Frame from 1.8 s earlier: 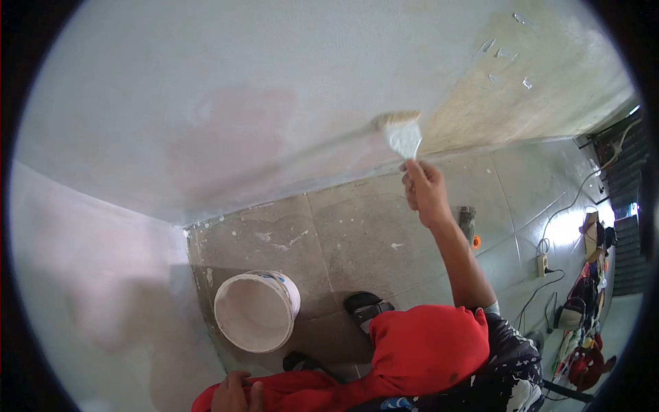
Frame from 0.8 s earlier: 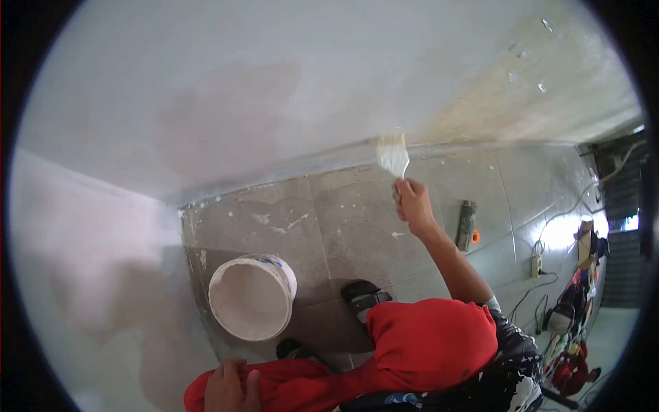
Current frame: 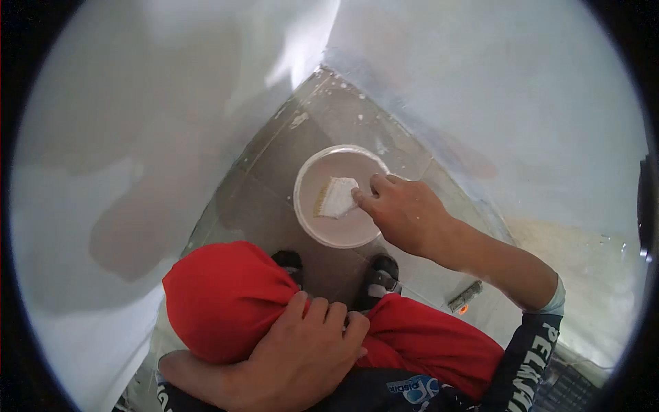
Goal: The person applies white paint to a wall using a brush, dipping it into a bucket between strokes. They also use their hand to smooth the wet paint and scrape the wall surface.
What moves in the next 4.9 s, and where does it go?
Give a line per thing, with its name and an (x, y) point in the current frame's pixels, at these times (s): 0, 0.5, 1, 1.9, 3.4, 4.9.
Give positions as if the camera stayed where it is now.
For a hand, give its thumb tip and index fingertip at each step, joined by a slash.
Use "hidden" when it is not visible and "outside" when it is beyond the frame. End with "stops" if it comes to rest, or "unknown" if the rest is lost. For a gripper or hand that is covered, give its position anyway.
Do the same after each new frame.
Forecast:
wide white paintbrush: (341, 197) (324, 199) (328, 196) (343, 192) (406, 210) (481, 227)
right hand: (378, 210)/(371, 201) (344, 203)/(344, 199) (345, 201)/(343, 197) (379, 205)/(385, 206) (433, 214)/(426, 232) (478, 236)/(472, 239)

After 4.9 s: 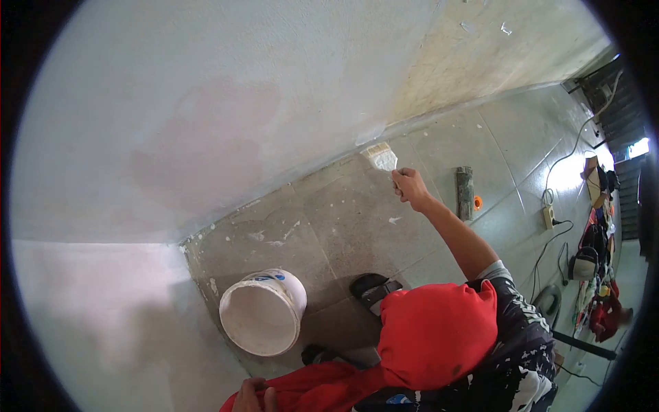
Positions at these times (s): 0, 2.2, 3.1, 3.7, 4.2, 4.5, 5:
wide white paintbrush: (384, 160) (371, 159) (408, 101) (371, 160) (399, 94) (362, 153) (359, 165)
right hand: (392, 168)/(393, 176) (378, 168)/(380, 175) (427, 121)/(426, 134) (381, 169)/(383, 178) (411, 126)/(408, 137) (372, 164)/(373, 172) (367, 171)/(369, 181)

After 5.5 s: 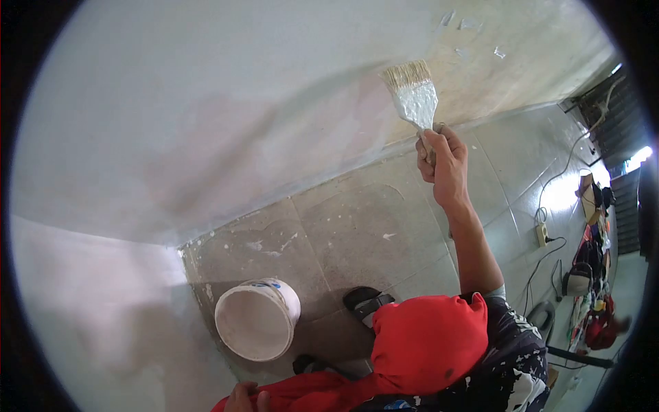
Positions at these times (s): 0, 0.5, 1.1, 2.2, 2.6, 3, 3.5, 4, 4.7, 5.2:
wide white paintbrush: (416, 103) (430, 112) hidden (432, 128) hidden (442, 87) hidden (440, 101) (460, 49) hidden
left hand: (262, 393)/(251, 386) (267, 393)/(257, 386) (288, 390)/(277, 382) (301, 390)/(289, 381) (306, 393)/(294, 383) (300, 396)/(290, 385) (304, 396)/(294, 386) (299, 407)/(289, 393) (299, 406)/(289, 393) (270, 397)/(259, 383)
right hand: (426, 130)/(423, 141) (440, 131)/(441, 140) (573, 21)/(566, 20) (445, 133)/(448, 136) outside (459, 104)/(461, 105) unknown

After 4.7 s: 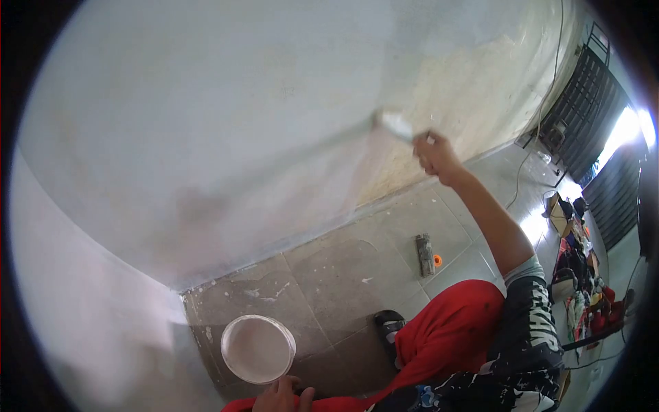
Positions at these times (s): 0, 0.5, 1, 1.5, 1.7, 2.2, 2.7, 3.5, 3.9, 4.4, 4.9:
wide white paintbrush: (397, 126) (443, 45) (380, 186) (362, 214) (359, 217) (349, 258) (307, 315) (304, 322) (305, 322) (323, 311) (328, 302)
white plastic paint bucket: (258, 349) (258, 349) (258, 349) (290, 328) (308, 319) (314, 315) stops
left hand: (307, 391)/(296, 385) (281, 382)/(270, 375) (194, 345)/(217, 359) (236, 315)/(255, 333) (271, 309)/(272, 326) (378, 371)/(366, 362) (375, 406)/(372, 394) (366, 404)/(362, 391) (367, 403)/(363, 391) (367, 402)/(362, 391) (373, 403)/(370, 389)
right hand: (414, 137)/(415, 140) (462, 53)/(458, 55) (395, 200)/(395, 199) (383, 222)/(380, 215) (383, 224)/(379, 215) (379, 248)/(367, 234) (324, 309)/(316, 308) (319, 319)/(318, 319) (319, 319)/(319, 316) (338, 294)/(351, 302) (353, 289)/(351, 294)

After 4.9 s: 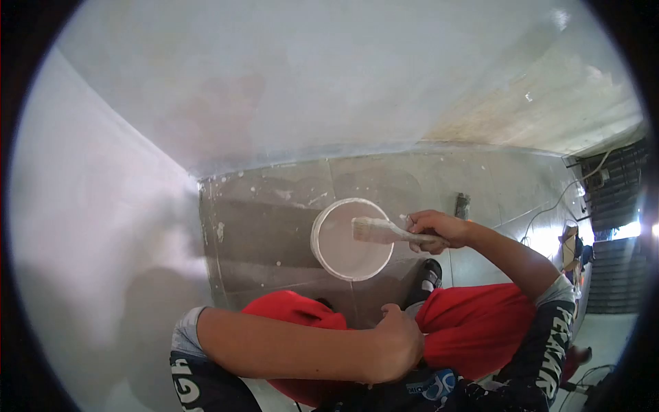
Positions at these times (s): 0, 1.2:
wide white paintbrush: (382, 232) (458, 105)
left hand: (402, 360)/(401, 342) (407, 330)/(400, 306)
right hand: (414, 227)/(409, 232) (466, 132)/(471, 122)

